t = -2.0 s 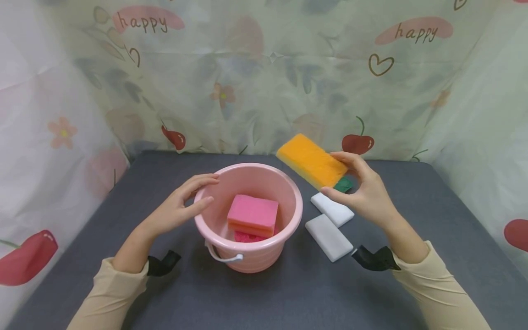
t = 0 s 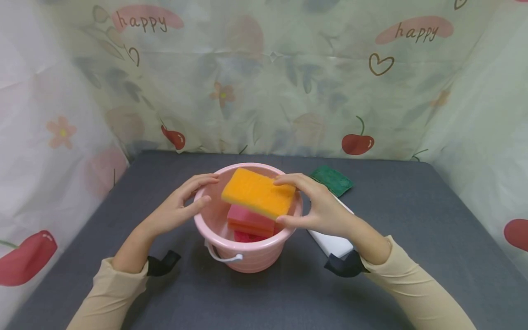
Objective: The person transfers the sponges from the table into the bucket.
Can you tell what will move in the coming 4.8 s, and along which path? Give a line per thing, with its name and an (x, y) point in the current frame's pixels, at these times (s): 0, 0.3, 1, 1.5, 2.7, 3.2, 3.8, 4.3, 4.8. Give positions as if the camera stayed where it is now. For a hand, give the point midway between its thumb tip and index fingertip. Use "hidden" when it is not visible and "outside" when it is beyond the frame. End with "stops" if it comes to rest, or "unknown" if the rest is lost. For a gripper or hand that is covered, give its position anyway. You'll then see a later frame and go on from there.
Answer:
orange sponge: (259, 193) (254, 198) (247, 206) (244, 208) (246, 229) stops
right hand: (276, 201) (271, 203) (265, 209) (262, 212) (289, 190) (311, 177) (335, 173) (340, 180) (339, 184)

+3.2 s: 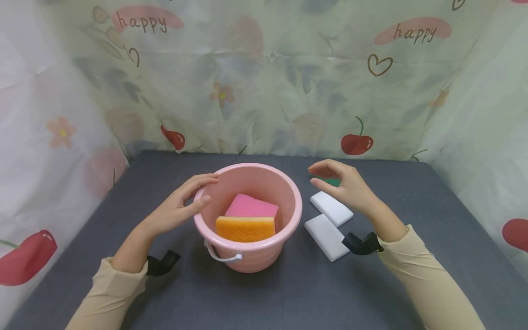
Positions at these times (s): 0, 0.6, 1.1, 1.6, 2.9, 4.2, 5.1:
green scouring sponge: (332, 182) (332, 182) (332, 182) (332, 182) (333, 179) (338, 168) (332, 162)
right hand: (310, 177) (334, 173) (339, 180) (338, 184) (341, 182) (349, 173) (346, 167)

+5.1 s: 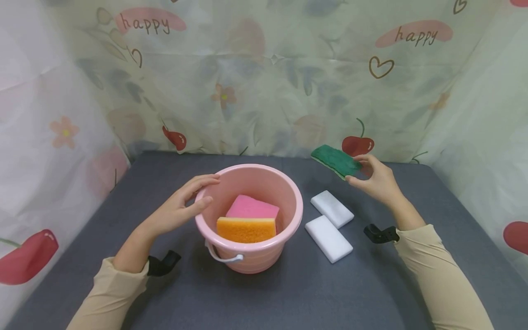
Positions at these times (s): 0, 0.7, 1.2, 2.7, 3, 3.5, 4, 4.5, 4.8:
green scouring sponge: (336, 163) (332, 161) (328, 160) (305, 162) (299, 163) (283, 172) (273, 178) (264, 182) (259, 184)
right hand: (348, 168) (345, 167) (342, 168) (324, 171) (318, 174) (306, 181) (295, 186) (287, 189) (281, 190)

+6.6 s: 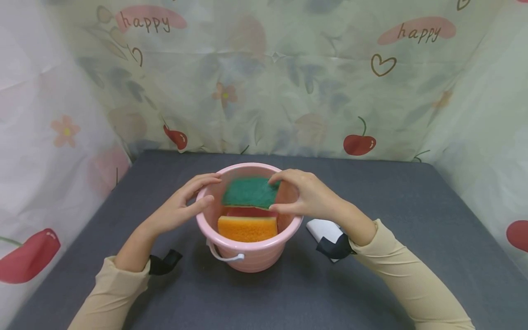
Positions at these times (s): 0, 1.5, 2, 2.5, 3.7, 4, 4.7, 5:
green scouring sponge: (250, 194) (256, 204) stops
white sponge: (336, 215) (336, 215) (336, 215) (336, 215) (335, 209) (335, 206) (338, 199) (339, 195)
right hand: (270, 195) (322, 188) (336, 196) (338, 203) (336, 210) (338, 207) (341, 202) (342, 198)

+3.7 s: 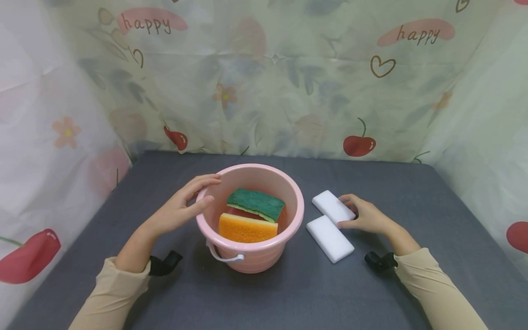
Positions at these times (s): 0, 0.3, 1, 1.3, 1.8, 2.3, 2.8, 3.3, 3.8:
white sponge: (333, 209) (334, 206) (337, 198) (337, 195) (339, 185) (338, 179) (336, 176) (331, 173) (324, 169)
right hand: (336, 210) (337, 208) (341, 203) (342, 199) (344, 192) (345, 187) (343, 183) (339, 181) (335, 179)

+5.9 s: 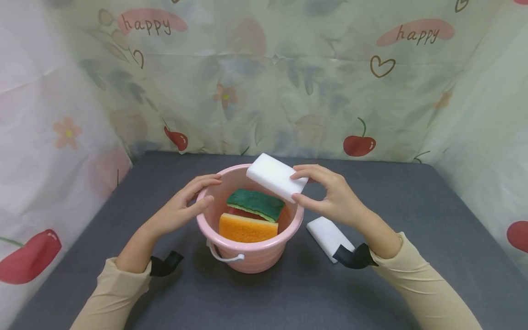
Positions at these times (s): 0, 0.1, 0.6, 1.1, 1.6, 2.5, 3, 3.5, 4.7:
white sponge: (277, 178) (275, 179) (265, 184) (260, 186) (258, 187) (259, 196) stops
right hand: (292, 188) (290, 190) (281, 193) (274, 193) (272, 194) (288, 189) (313, 192) (321, 210) (321, 233)

